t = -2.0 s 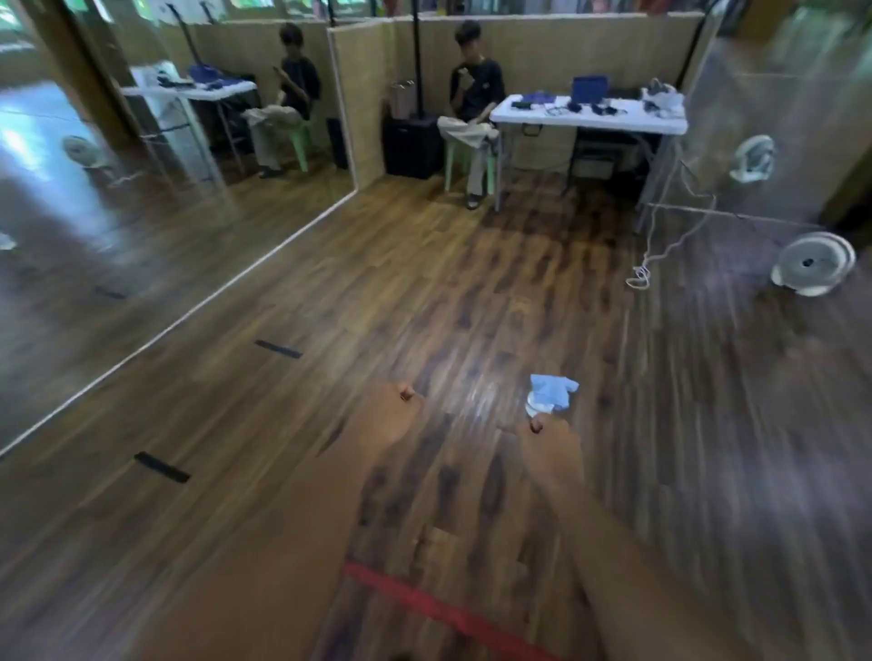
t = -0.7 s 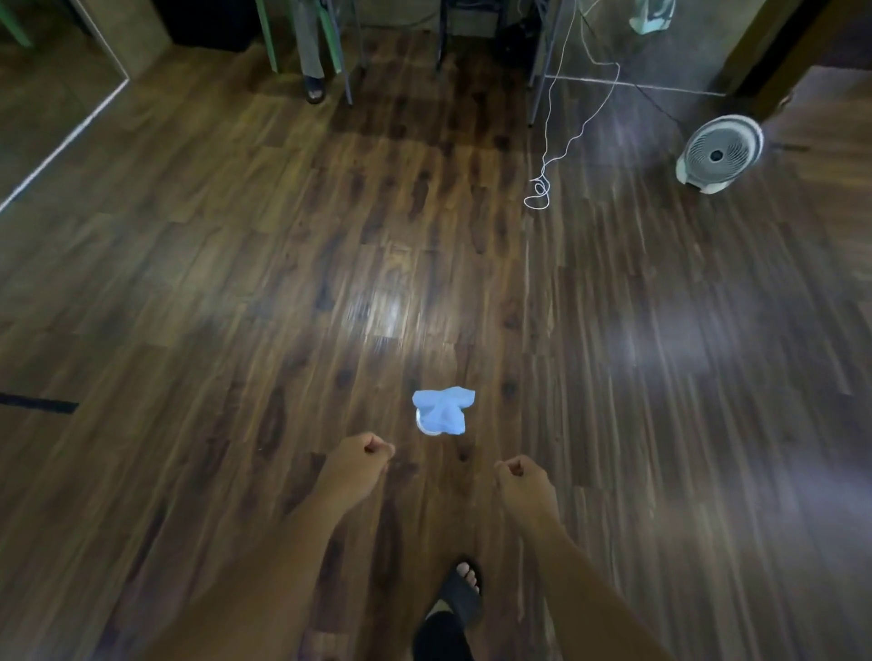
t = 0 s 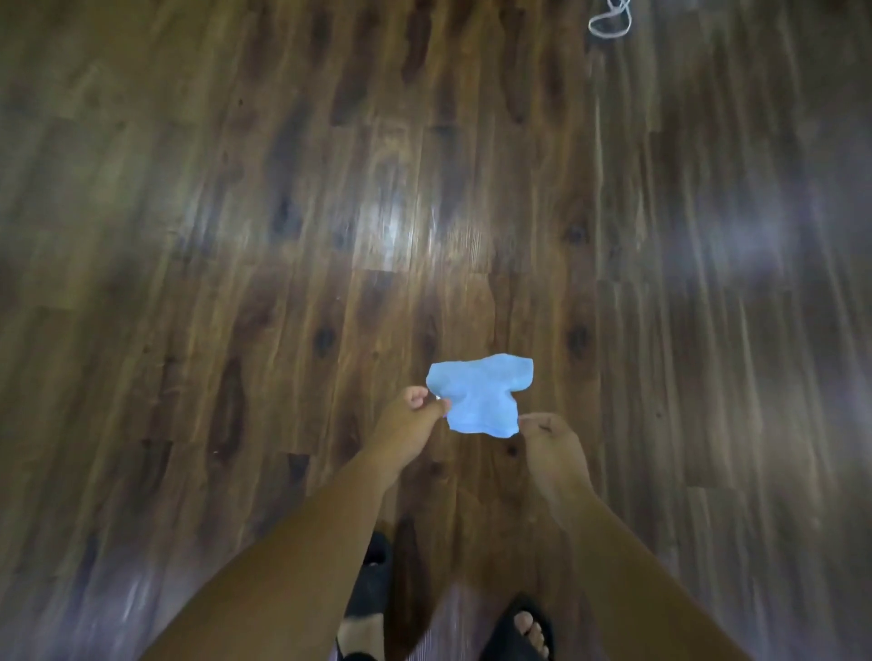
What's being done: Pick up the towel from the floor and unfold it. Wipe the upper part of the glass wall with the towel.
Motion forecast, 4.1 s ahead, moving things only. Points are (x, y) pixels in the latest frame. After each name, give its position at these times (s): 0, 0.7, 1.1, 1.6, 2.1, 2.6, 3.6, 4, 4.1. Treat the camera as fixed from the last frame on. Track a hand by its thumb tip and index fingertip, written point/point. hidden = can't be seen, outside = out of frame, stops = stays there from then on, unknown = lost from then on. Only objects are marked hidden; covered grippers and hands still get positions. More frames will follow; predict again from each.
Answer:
light blue towel: (481, 393) (481, 392) (485, 390) (494, 359) hidden hidden hidden hidden hidden
left hand: (450, 397)/(432, 391) (448, 379)/(430, 376) (447, 378)/(445, 380) (438, 362)/(442, 359) unknown
right hand: (527, 419)/(520, 420) (516, 365)/(522, 369) (513, 379)/(524, 383) (556, 351)/(554, 347) unknown

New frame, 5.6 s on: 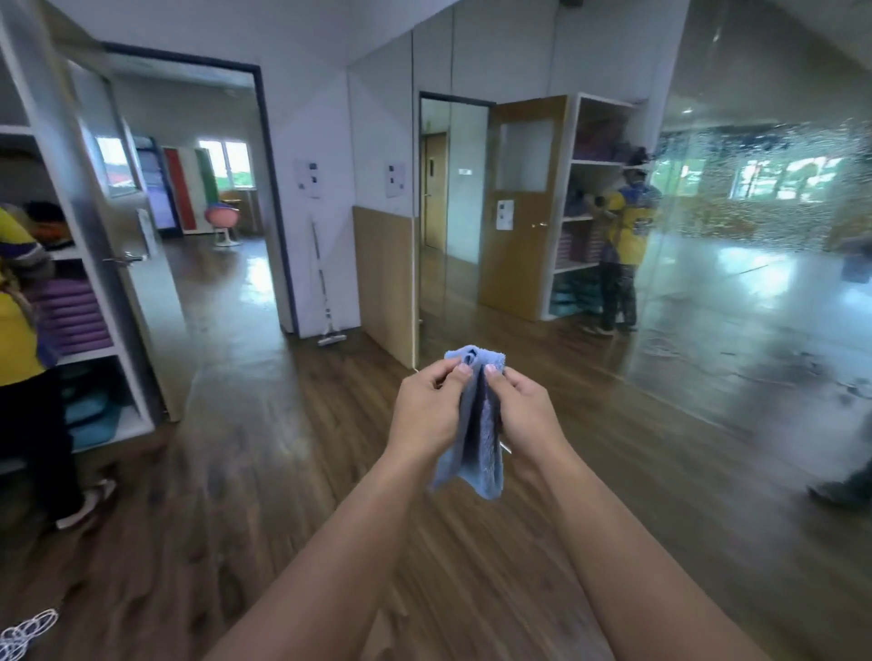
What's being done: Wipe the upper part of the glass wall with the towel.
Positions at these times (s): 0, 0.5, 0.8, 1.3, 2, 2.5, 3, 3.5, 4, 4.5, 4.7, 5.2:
light blue towel: (473, 420) (452, 325) (433, 301) (421, 265) (432, 233) (409, 224) (421, 214) (433, 199) (445, 175) (459, 142) (460, 142) (451, 149)
left hand: (463, 366)/(482, 370) (438, 301)/(451, 287) (422, 267)/(419, 266) (416, 232)/(419, 243) (424, 218)/(427, 225) (404, 206)/(406, 213) (418, 205)/(420, 194) (434, 193)/(431, 181) (450, 172)/(443, 159) (461, 140)/(459, 128) (462, 141)/(461, 130) (453, 145)/(450, 134)
right hand: (487, 374)/(467, 382) (462, 294)/(451, 294) (447, 274)/(439, 279) (430, 237)/(429, 246) (442, 211)/(438, 214) (415, 201)/(416, 204) (425, 195)/(425, 199) (441, 186)/(438, 188) (450, 166)/(449, 162) (467, 145)/(470, 131) stops

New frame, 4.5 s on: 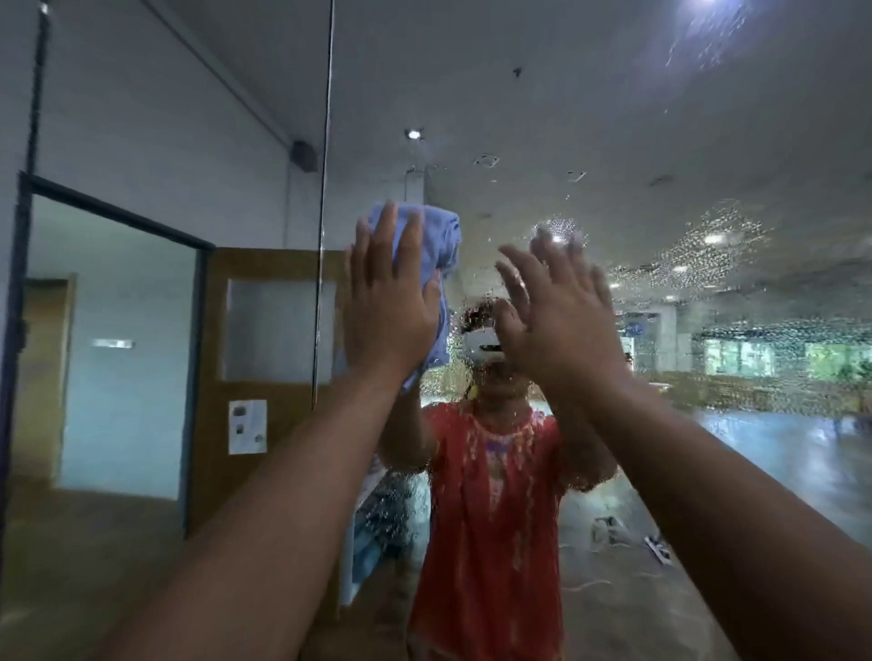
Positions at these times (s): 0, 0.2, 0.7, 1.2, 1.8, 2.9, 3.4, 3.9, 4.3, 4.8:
light blue towel: (413, 284) (412, 283) (355, 309) (456, 255) (423, 192) (353, 310) (434, 282) (396, 188) (503, 310) (449, 157)
left hand: (429, 277)/(416, 223) (431, 280)/(423, 233) (375, 295)/(352, 241) (476, 274)/(473, 211) (451, 198)/(442, 135) (363, 324)/(377, 260) (451, 309)/(470, 248) (415, 173)/(406, 111) (523, 343)/(559, 281) (472, 151)/(480, 87)
right hand: (503, 299)/(511, 242) (510, 303)/(530, 242) (516, 302)/(533, 240) (511, 303)/(530, 240) (512, 303)/(531, 240) (516, 313)/(533, 250) (537, 312)/(543, 242) (593, 304)/(604, 234) (613, 296)/(610, 231) (615, 297)/(610, 231)

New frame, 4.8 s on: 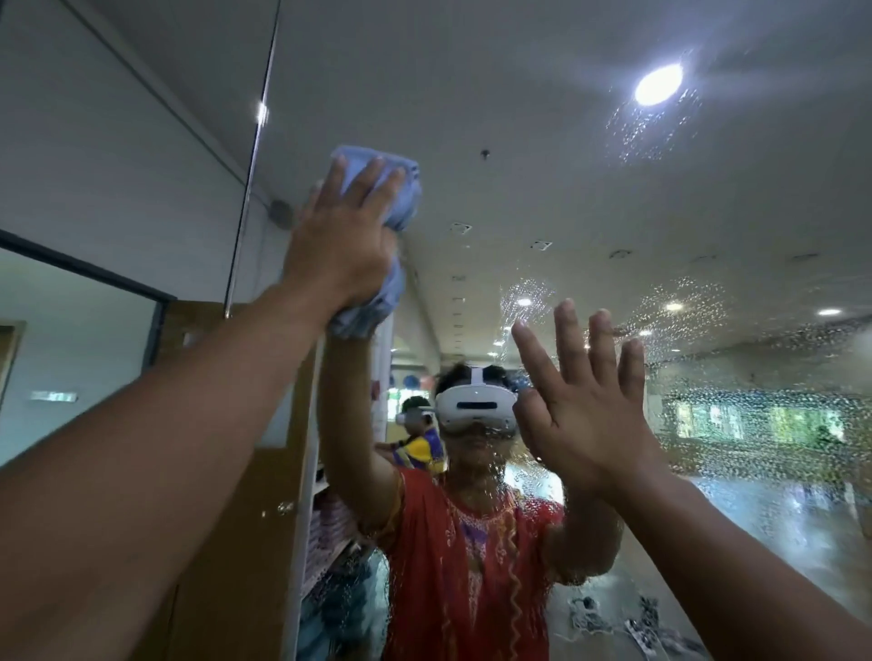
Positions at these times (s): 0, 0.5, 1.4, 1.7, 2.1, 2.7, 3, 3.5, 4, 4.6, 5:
light blue towel: (368, 234) (376, 423) (340, 420) (379, 284) (483, 334) (457, 249) (511, 357) (430, 278) (494, 362) (499, 252) (558, 424)
left hand: (388, 230)/(400, 171) (393, 460)/(431, 409) (342, 443)/(383, 382) (391, 286)/(404, 216) (500, 379)/(548, 317) (470, 253)/(491, 198) (534, 406)/(566, 340) (442, 282)/(467, 225) (510, 405)/(541, 338) (529, 248)/(538, 194) (566, 462)/(599, 399)
right hand: (531, 386)/(525, 316) (528, 386)/(524, 317) (532, 388)/(533, 313) (586, 369)/(598, 293) (595, 369)/(616, 297) (597, 366)/(619, 300) (595, 367)/(615, 300) (597, 369)/(617, 302) (593, 383)/(619, 302) (658, 451)/(688, 338) (677, 456)/(691, 343)

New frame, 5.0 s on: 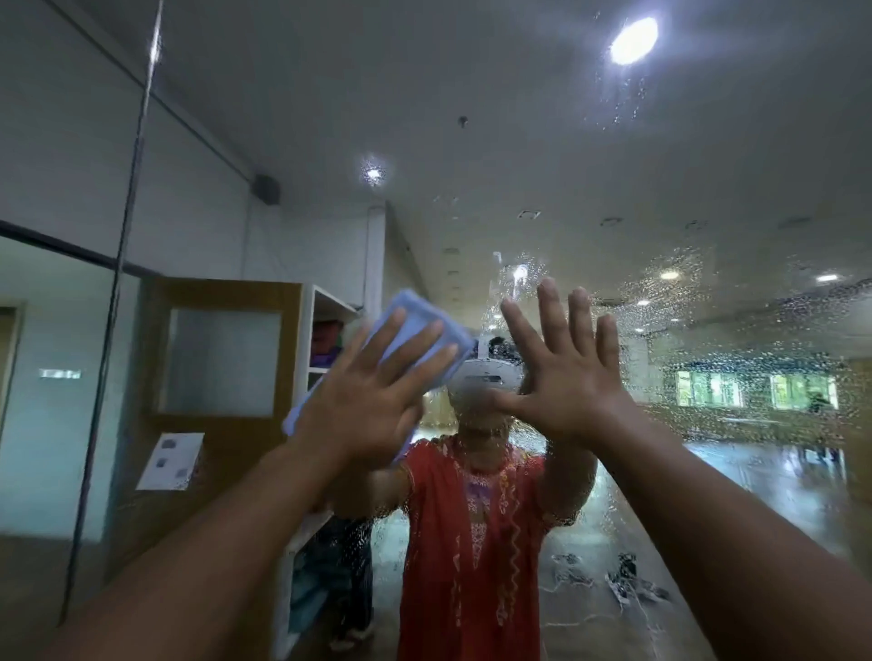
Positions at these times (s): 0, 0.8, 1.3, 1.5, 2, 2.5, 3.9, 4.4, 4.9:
light blue towel: (395, 368) (415, 356) (344, 285) (368, 287) (422, 341) (515, 374) (500, 382) (463, 290) (596, 368)
left hand: (402, 400)/(432, 346) (426, 382)/(447, 324) (362, 272)/(358, 216) (386, 276)/(382, 219) (444, 320)/(442, 260) (537, 385)/(553, 321) (524, 389)/(532, 323) (487, 274)/(488, 216) (616, 387)/(641, 323)
right hand: (480, 391)/(511, 295) (486, 391)/(513, 296) (482, 390)/(510, 294) (484, 384)/(512, 295) (588, 348)/(603, 279) (592, 349)/(603, 285) (594, 349)/(607, 282) (657, 348)/(662, 276) (714, 342)/(725, 277)

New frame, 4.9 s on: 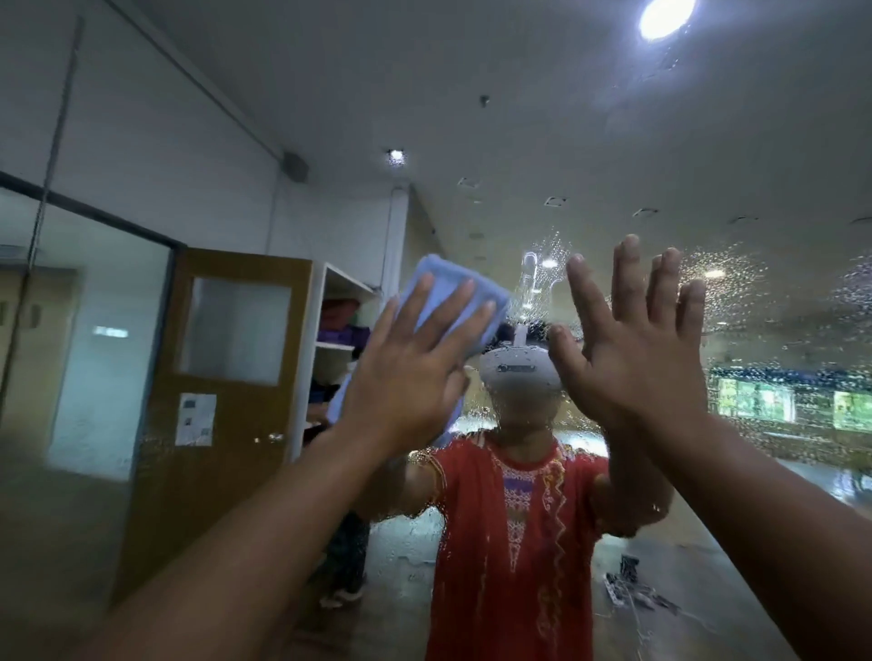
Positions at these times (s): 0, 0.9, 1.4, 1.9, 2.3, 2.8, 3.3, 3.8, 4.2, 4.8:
light blue towel: (432, 343) (413, 368) (445, 202) (524, 247) (403, 359) (538, 288) (442, 287) (582, 211) (580, 390) (687, 261)
left hand: (454, 364)/(482, 300) (422, 378)/(452, 314) (464, 190)/(482, 130) (551, 281)/(588, 218) (421, 354)/(442, 287) (572, 295)/(599, 225) (472, 280)/(485, 216) (621, 204)/(639, 135) (602, 406)/(637, 335) (725, 264)/(755, 191)
right hand: (560, 325)/(583, 257) (564, 323)/(587, 254) (568, 318)/(597, 246) (638, 320)/(672, 251) (636, 322)/(671, 254) (636, 322)/(672, 253) (646, 319)/(674, 250) (793, 337)/(811, 264) (784, 338)/(815, 266) (777, 336)/(813, 266)

